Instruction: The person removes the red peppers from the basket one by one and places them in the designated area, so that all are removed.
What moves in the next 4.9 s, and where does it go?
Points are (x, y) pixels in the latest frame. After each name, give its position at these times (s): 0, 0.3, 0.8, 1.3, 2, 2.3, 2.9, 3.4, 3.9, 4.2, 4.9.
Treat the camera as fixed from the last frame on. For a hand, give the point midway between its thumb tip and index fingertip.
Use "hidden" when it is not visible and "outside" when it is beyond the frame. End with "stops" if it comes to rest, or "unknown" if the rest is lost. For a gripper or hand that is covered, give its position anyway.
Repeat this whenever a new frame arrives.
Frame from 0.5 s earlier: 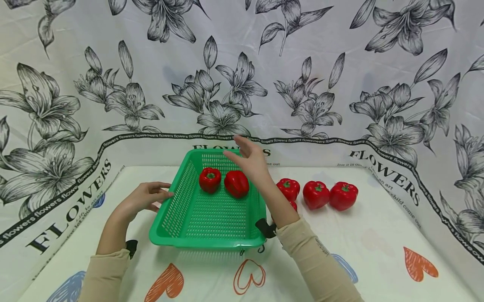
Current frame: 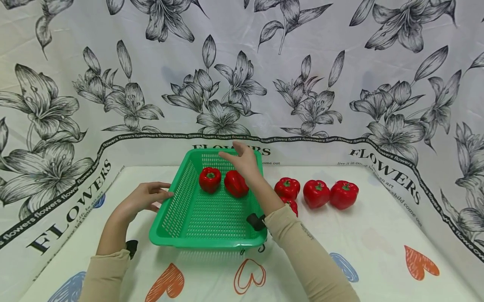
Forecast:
red bell pepper: (236, 184) (236, 184) (236, 184) (235, 184) (236, 183) (234, 183) (232, 177) (230, 169) (233, 163) (235, 160) (254, 166)
right hand: (220, 147) (221, 155) (226, 163) (229, 172) (232, 177) (232, 177) (230, 171) (227, 164) (229, 157) (233, 156) (255, 161)

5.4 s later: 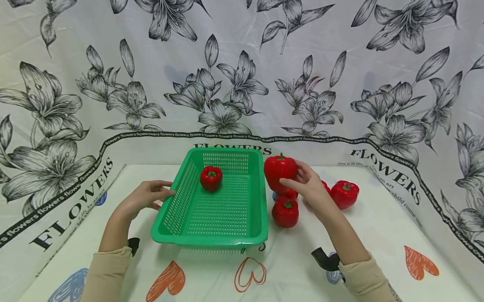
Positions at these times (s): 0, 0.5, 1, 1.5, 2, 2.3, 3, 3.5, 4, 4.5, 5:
red bell pepper: (281, 173) (305, 186) (313, 201) (314, 211) (313, 216) (313, 217) (314, 218) (318, 217) (323, 218) stops
right hand: (282, 171) (306, 184) (316, 199) (316, 210) (316, 214) (315, 215) (316, 217) (322, 217) (326, 221) (327, 207) (331, 188)

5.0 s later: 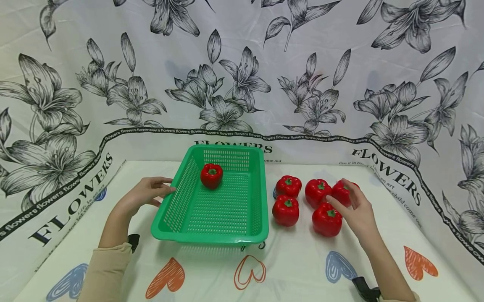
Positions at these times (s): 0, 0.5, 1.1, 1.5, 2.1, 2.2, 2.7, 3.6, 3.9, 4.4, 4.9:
right hand: (332, 188) (312, 185) (289, 184) (280, 183) (266, 181) (263, 178) (253, 164) (235, 144) (230, 136) (222, 134) (214, 144)

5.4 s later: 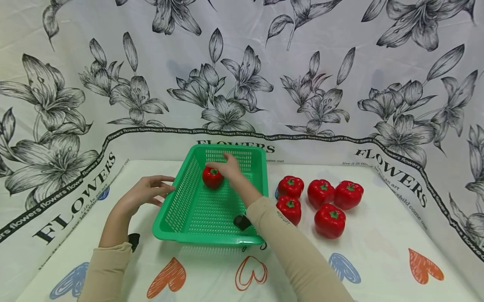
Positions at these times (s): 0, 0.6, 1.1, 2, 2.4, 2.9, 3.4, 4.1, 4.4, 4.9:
red bell pepper: (213, 176) (213, 175) (213, 175) (212, 175) (212, 175) (209, 174) (209, 170) (206, 164) (209, 162) (221, 160)
right hand: (210, 158) (209, 168) (209, 170) (209, 171) (208, 171) (206, 170) (205, 165) (202, 160) (205, 157) (218, 156)

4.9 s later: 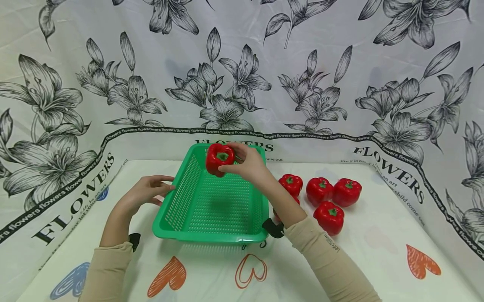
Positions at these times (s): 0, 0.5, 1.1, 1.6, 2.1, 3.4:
red bell pepper: (219, 159) (241, 162) (270, 170) (302, 179) (336, 188) hidden
right hand: (217, 155) (239, 159) (270, 166) (305, 176) (341, 185) unknown

